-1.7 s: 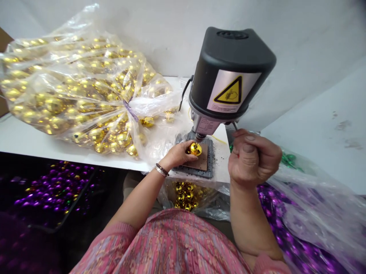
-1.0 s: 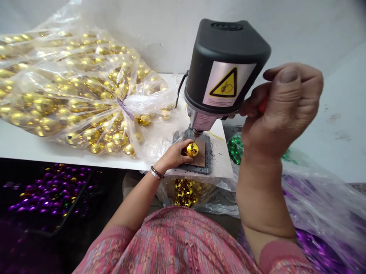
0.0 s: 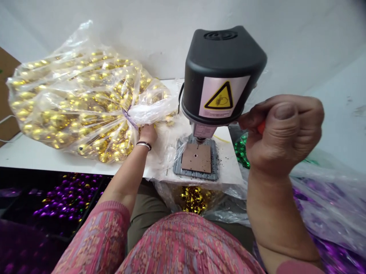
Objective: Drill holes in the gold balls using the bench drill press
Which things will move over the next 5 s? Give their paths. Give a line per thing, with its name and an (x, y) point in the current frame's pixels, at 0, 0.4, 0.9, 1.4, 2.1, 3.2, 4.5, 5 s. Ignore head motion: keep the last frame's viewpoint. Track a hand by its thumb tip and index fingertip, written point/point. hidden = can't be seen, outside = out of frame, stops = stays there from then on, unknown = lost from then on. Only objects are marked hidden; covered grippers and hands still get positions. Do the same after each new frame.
gold ball: (160, 136) (168, 139) (187, 156) (196, 153) (203, 152) (196, 155) (188, 180) hidden
drill press lever with red knob: (261, 126) (261, 130) (268, 93) (264, 77) (266, 76) (239, 145) (262, 125) (259, 132)
left hand: (156, 131)/(154, 125) (169, 143)/(167, 138) (186, 160)/(188, 146) (195, 156)/(192, 147) (199, 159)/(196, 144) (199, 159)/(198, 150) (194, 180)/(196, 160) (147, 158)/(141, 149)
right hand: (282, 103)/(258, 108) (281, 105)/(254, 111) (289, 47)/(273, 79) (281, 29)/(267, 57) (292, 27)/(266, 59) (236, 148)/(240, 142) (283, 96)/(267, 102) (281, 109)/(261, 113)

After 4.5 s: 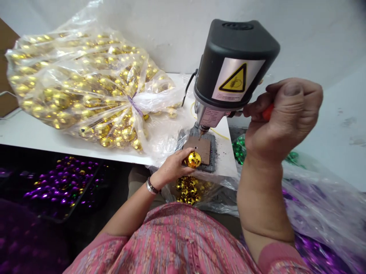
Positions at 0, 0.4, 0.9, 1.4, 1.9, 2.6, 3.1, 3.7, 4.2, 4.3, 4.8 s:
gold ball: hidden hidden hidden hidden hidden (151, 134) (152, 134) (183, 147) (190, 142) (191, 142) (197, 144)
drill press lever with red knob: (268, 113) (264, 119) (262, 122) (262, 125) (259, 129) (257, 132) (257, 132) (276, 85) (268, 68) (268, 66) (268, 70)
large tied plastic bag of gold balls: (90, 90) (90, 90) (95, 87) (99, 84) (101, 88) (99, 88) (95, 88) stops
left hand: (193, 170)/(197, 152) (150, 146)/(144, 137) unknown
right hand: (291, 85)/(275, 92) (288, 95)/(268, 103) (272, 107)/(258, 108) (280, 109)/(262, 112) (276, 116)/(261, 116) (279, 121)/(256, 119) (275, 121)/(253, 119) (300, 44)/(281, 66) (301, 28)/(275, 51) (304, 28)/(278, 52) (300, 30)/(272, 55)

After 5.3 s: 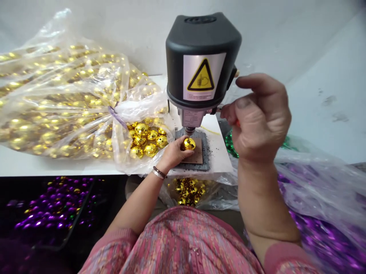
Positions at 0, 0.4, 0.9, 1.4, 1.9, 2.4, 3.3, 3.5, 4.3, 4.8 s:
gold ball: (189, 145) (189, 144) (190, 145) (190, 144) (187, 163) hidden hidden hidden hidden hidden
gold ball: hidden hidden hidden hidden hidden hidden (175, 144) (179, 144) (188, 145) (189, 144)
drill press lever with red knob: (237, 122) (226, 130) (222, 136) (223, 145) (243, 111) (239, 119) (245, 77) (241, 62) (240, 61) (238, 126)
left hand: (193, 151)/(190, 137) (193, 151)/(190, 139) (192, 152)/(189, 137) (193, 152)/(190, 138) (189, 174)/(189, 154) (149, 148)/(149, 144) (181, 146)/(178, 139) (184, 146)/(182, 141) (191, 151)/(188, 136) (192, 152)/(189, 136)
right hand: (238, 97)/(237, 80) (232, 123)/(227, 111) (228, 132)/(226, 126) (226, 133)/(225, 128) (251, 77)/(243, 74) (246, 90)/(240, 84) (252, 38)/(243, 39) (255, 24)/(241, 27) (258, 16)/(244, 36) (241, 101)/(234, 83)

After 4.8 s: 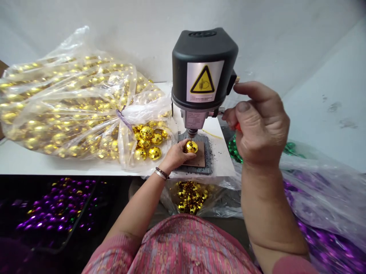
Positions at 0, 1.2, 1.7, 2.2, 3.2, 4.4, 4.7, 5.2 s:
gold ball: (192, 148) (192, 148) (186, 159) (187, 177) hidden hidden hidden hidden
gold ball: (154, 153) (154, 153) (154, 153) (154, 153) (155, 158) (186, 146) (190, 147) (191, 148)
drill press lever with red knob: (237, 126) (224, 139) (243, 104) (242, 108) (235, 119) (240, 68) (240, 68) (241, 114)
left hand: (194, 155)/(191, 140) (195, 155)/(192, 142) (190, 167)/(187, 152) (190, 189)/(187, 167) (160, 161)/(154, 150) (191, 150)/(188, 143) (192, 154)/(190, 140) (193, 156)/(189, 140)
right hand: (239, 103)/(233, 87) (231, 137)/(223, 131) (258, 55)/(237, 74) (257, 64)/(240, 79) (251, 83)/(238, 89) (261, 9)/(238, 48) (249, 24)/(239, 50) (246, 80)/(234, 80)

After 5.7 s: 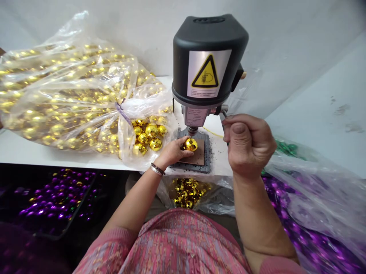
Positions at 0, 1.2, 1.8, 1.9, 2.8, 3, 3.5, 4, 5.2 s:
gold ball: (191, 145) (187, 161) hidden hidden hidden hidden hidden hidden hidden
gold ball: (156, 144) (156, 144) (157, 142) (160, 143) (181, 145) (183, 146) (190, 145) stops
drill press lever with red knob: (230, 131) (248, 105) (244, 116) (242, 118) (250, 63) (251, 62) (251, 61) (250, 107) (225, 139)
left hand: (192, 153)/(190, 137) (188, 172)/(192, 151) (161, 146)/(153, 139) (164, 147)/(155, 137) (184, 147)/(181, 135) (186, 149)/(184, 139) (191, 153)/(192, 138) (193, 154)/(193, 140) (193, 154)/(193, 142)
right hand: (236, 125)/(222, 120) (265, 61)/(247, 77) (264, 77)/(240, 92) (262, 80)/(241, 92) (258, 13)/(249, 39) (263, 12)/(251, 40) (261, 17)/(251, 45) (254, 79)/(248, 66) (231, 135)/(230, 129)

